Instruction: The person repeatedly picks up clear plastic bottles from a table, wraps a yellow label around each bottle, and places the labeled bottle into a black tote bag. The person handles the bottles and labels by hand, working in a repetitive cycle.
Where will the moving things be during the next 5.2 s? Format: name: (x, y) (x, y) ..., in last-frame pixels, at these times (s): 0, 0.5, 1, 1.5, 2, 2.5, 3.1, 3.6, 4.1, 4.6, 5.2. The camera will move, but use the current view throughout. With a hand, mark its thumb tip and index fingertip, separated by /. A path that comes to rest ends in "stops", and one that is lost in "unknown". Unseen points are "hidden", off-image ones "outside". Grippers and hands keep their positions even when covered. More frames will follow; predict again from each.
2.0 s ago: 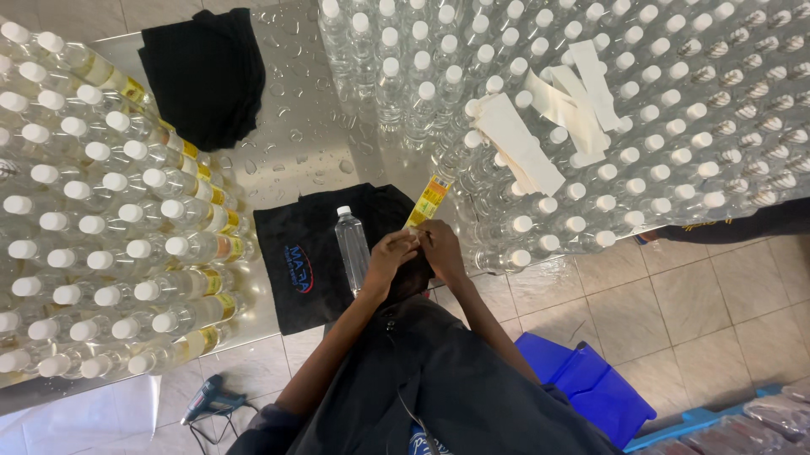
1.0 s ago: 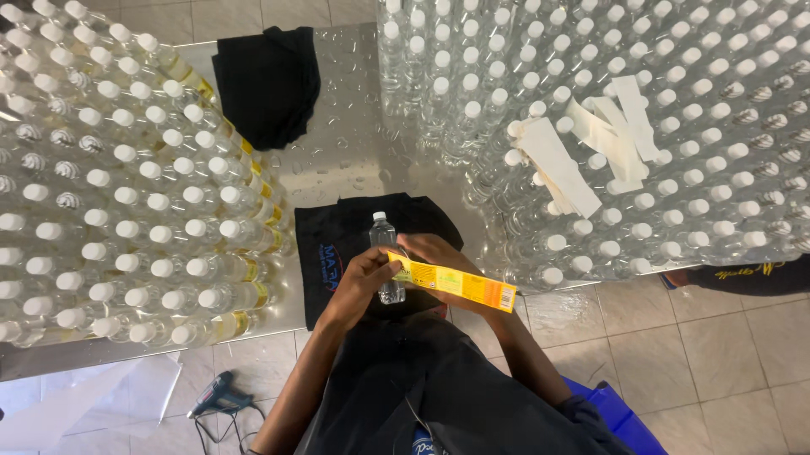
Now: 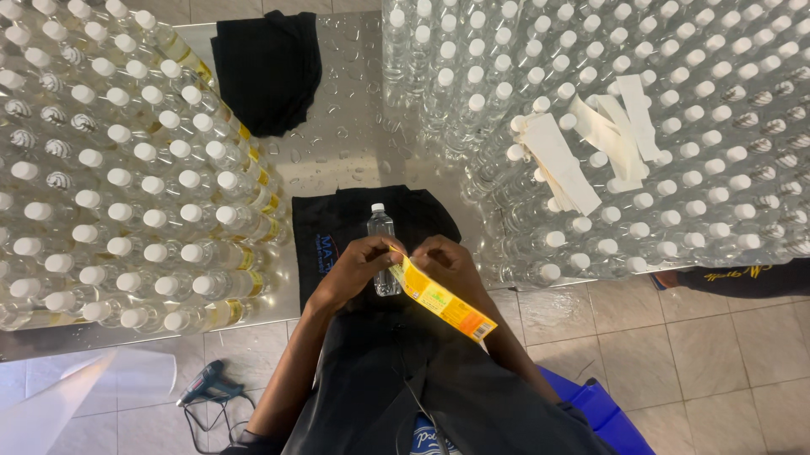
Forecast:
yellow label: (440, 301) (409, 240) (370, 238) (366, 253) (358, 242) (366, 265) (386, 273) (387, 275) (388, 276) (385, 276) (378, 263)
white backing strip: hidden (484, 225) (360, 223) (377, 276) (430, 242) (439, 300) (433, 309) (423, 309) (422, 311) (411, 312) (413, 301)
left hand: (403, 254)/(410, 254) (359, 235)/(365, 232) (324, 242)/(330, 240) (315, 254)/(324, 253) (303, 246)/(308, 244) (335, 260)/(342, 258) (368, 274)/(354, 271) (371, 275)/(356, 272) (372, 277)/(357, 273) (375, 274)/(362, 270) (370, 265)/(357, 265)
right hand: (419, 261)/(417, 254) (505, 209)/(499, 208) (483, 208)/(491, 196) (391, 276)/(363, 213) (439, 234)/(431, 227) (418, 263)/(398, 260) (413, 270)/(421, 280) (414, 271)/(417, 281) (414, 271)/(417, 281) (407, 272)/(408, 279) (390, 253)/(390, 258)

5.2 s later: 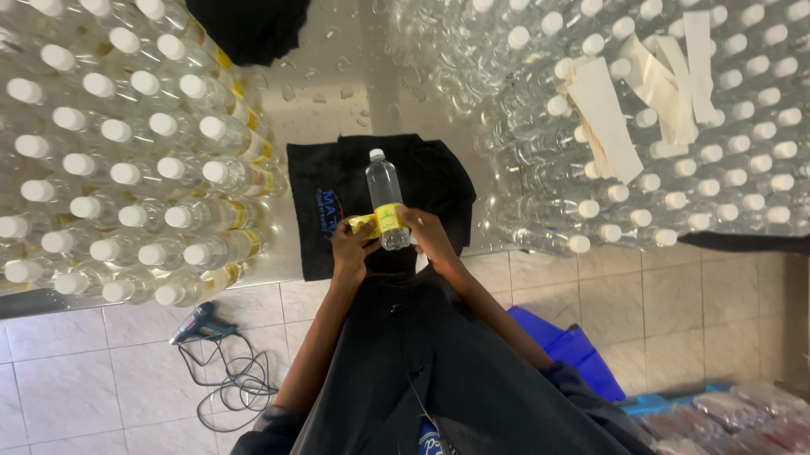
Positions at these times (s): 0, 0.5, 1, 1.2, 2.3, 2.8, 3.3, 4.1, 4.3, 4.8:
clear plastic bottle: (386, 201) (391, 196) (381, 218) (329, 219) hidden hidden hidden hidden hidden hidden
yellow label: (383, 219) (384, 219) (379, 244) (353, 233) hidden hidden hidden hidden hidden hidden
white backing strip: (421, 262) (415, 258) (414, 246) (388, 241) (483, 177) (663, 70) hidden hidden hidden hidden
yellow label: hidden hidden hidden hidden hidden hidden hidden (612, 116) (615, 115) (599, 129)
left hand: (374, 220)/(359, 218) (363, 223)/(332, 208) (405, 250)/(368, 208) (371, 243)/(337, 219) (354, 233)/(356, 218) (444, 235)/(431, 199) (448, 234)/(436, 195) (418, 220)/(404, 185) (420, 220)/(410, 187) (583, 111)/(589, 115)
right hand: (399, 210)/(397, 214) (386, 226)/(384, 217) (381, 251)/(389, 201) (356, 248)/(359, 195) (469, 178)/(471, 133) (661, 79)/(679, 56) (593, 113)/(619, 77) (626, 97)/(633, 96) (631, 94)/(639, 78) (621, 103)/(620, 92)

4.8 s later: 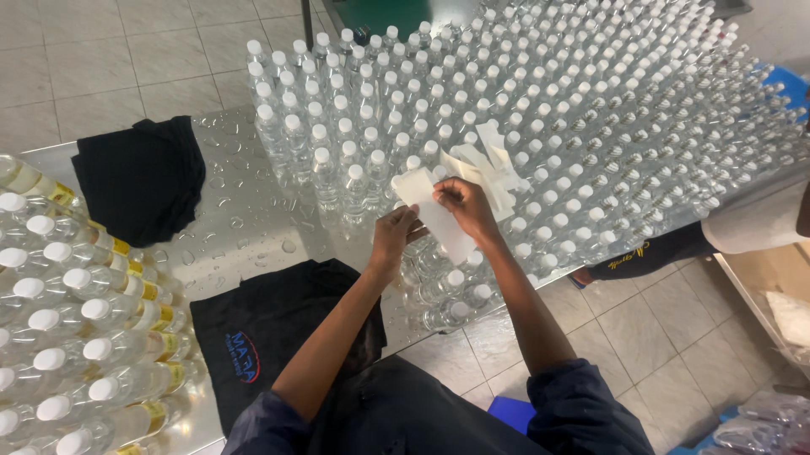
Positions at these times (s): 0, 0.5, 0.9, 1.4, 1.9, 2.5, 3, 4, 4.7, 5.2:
clear plastic bottle: hidden hidden (342, 201) (298, 337) (267, 340) stops
yellow label: (433, 216) (353, 270) (265, 354) (265, 354) (286, 329) (284, 318) (300, 323) (297, 307) (306, 326) (327, 328)
left hand: (414, 207)/(424, 209) (330, 264)/(332, 267) (240, 358)/(238, 361) (237, 357)/(236, 357) (262, 334)/(271, 327) (281, 321)/(290, 316) (284, 323)/(291, 321) (240, 324)/(241, 320) (342, 321)/(322, 289) (344, 328)/(339, 300)
right hand: (437, 196)/(434, 188) (424, 172)/(426, 164) (335, 188)/(345, 181) (283, 299)/(295, 299) (269, 313)/(261, 298) (280, 332)/(273, 309) (286, 336)/(280, 313) (336, 325)/(336, 288) (339, 310)/(336, 294) (348, 311)/(353, 301)

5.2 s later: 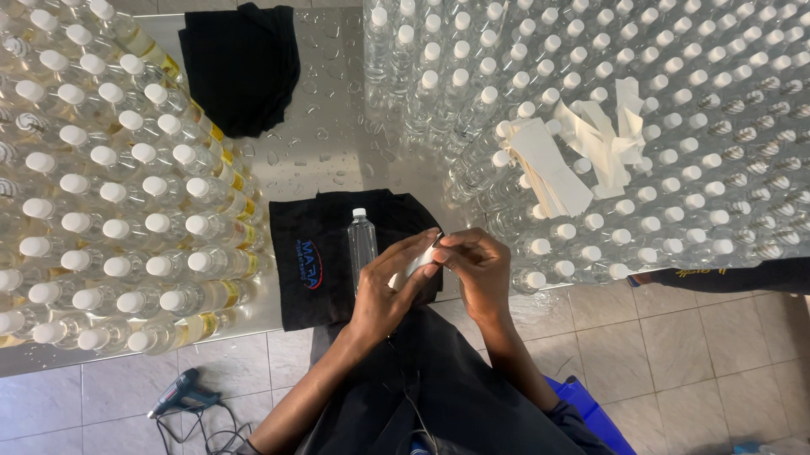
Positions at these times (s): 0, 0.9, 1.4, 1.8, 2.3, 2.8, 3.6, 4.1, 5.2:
yellow label: (416, 262) (413, 223) (415, 242) (432, 267) (419, 278) (382, 235) (398, 260) (422, 261) (422, 235)
left hand: (440, 267)/(438, 237) (358, 221)/(369, 227) (434, 246)/(437, 227) (415, 234)/(421, 233) (427, 239)/(433, 236) (348, 226)/(349, 222) (382, 253)/(360, 209) (378, 232)/(417, 221) (353, 280)/(384, 284)
right hand: (436, 250)/(443, 242) (467, 228)/(472, 227) (441, 243)/(444, 214) (433, 240)/(432, 230) (435, 234)/(430, 231) (469, 226)/(472, 210) (425, 239)/(427, 236) (445, 229)/(444, 226) (433, 252)/(438, 249)

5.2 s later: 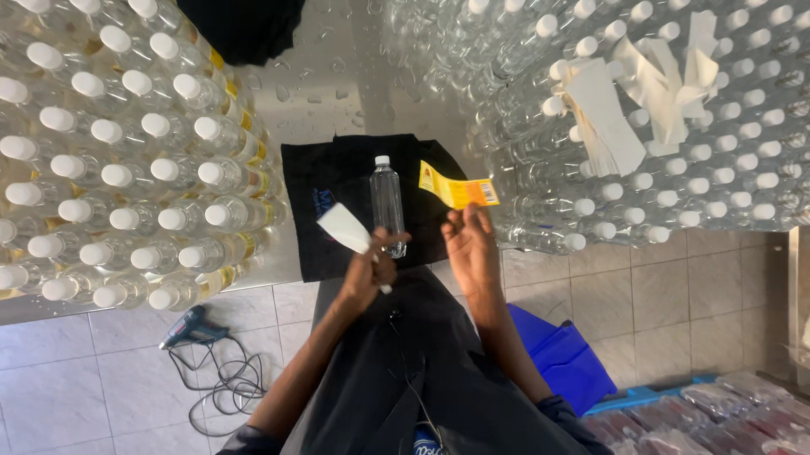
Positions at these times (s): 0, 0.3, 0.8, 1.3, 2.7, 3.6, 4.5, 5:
clear plastic bottle: (387, 206) (387, 206) (387, 206) (387, 206) (383, 197) (365, 217) hidden hidden
yellow label: (458, 188) (413, 225) (395, 231) (393, 232) (374, 219) (368, 231) hidden hidden
white backing strip: (348, 231) (346, 243) (339, 241) (337, 241) (347, 214) (357, 248) (339, 267) (644, 96)
left hand: (376, 231)/(407, 236) (386, 246)/(393, 259) (377, 227)/(372, 239) (371, 228)/(370, 240) (372, 218)/(371, 235) (374, 262)/(348, 220) (336, 282)/(336, 260) (477, 192)/(460, 141)
right hand: (470, 207)/(474, 204) (440, 225)/(442, 223) (423, 232)/(425, 237) (420, 233)/(423, 240) (378, 208)/(382, 204) (359, 258)/(342, 204) (328, 236)/(315, 226) (688, 107)/(676, 100)

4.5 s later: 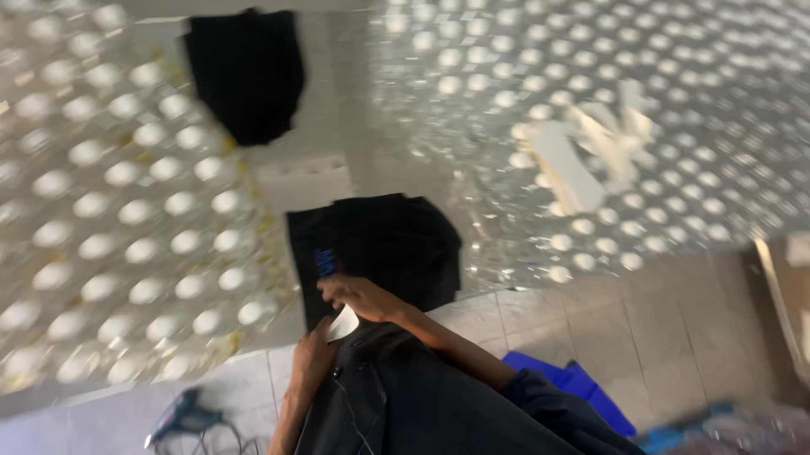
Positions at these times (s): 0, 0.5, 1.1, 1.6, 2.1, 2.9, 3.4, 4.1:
white backing strip: (343, 324) (590, 148) hidden hidden hidden hidden hidden hidden
clear plastic bottle: hidden hidden (435, 112) (399, 261) (376, 264) (391, 260) (390, 278) (390, 278)
yellow label: hidden hidden hidden hidden hidden (574, 157) (471, 243) (429, 251)
left hand: (340, 340)/(338, 318) (465, 239)/(445, 197) (391, 290)/(374, 266) (367, 296)/(357, 278) (388, 297)/(353, 271) (404, 281)/(385, 252) (437, 231)/(431, 220) (428, 255)/(432, 253)
right hand: (332, 293)/(319, 285) (625, 154)/(616, 149) (426, 83)/(439, 79) (386, 222)/(417, 220) (448, 187)/(454, 180) (577, 169)/(588, 156) (476, 249)/(480, 228) (430, 261)/(432, 239)

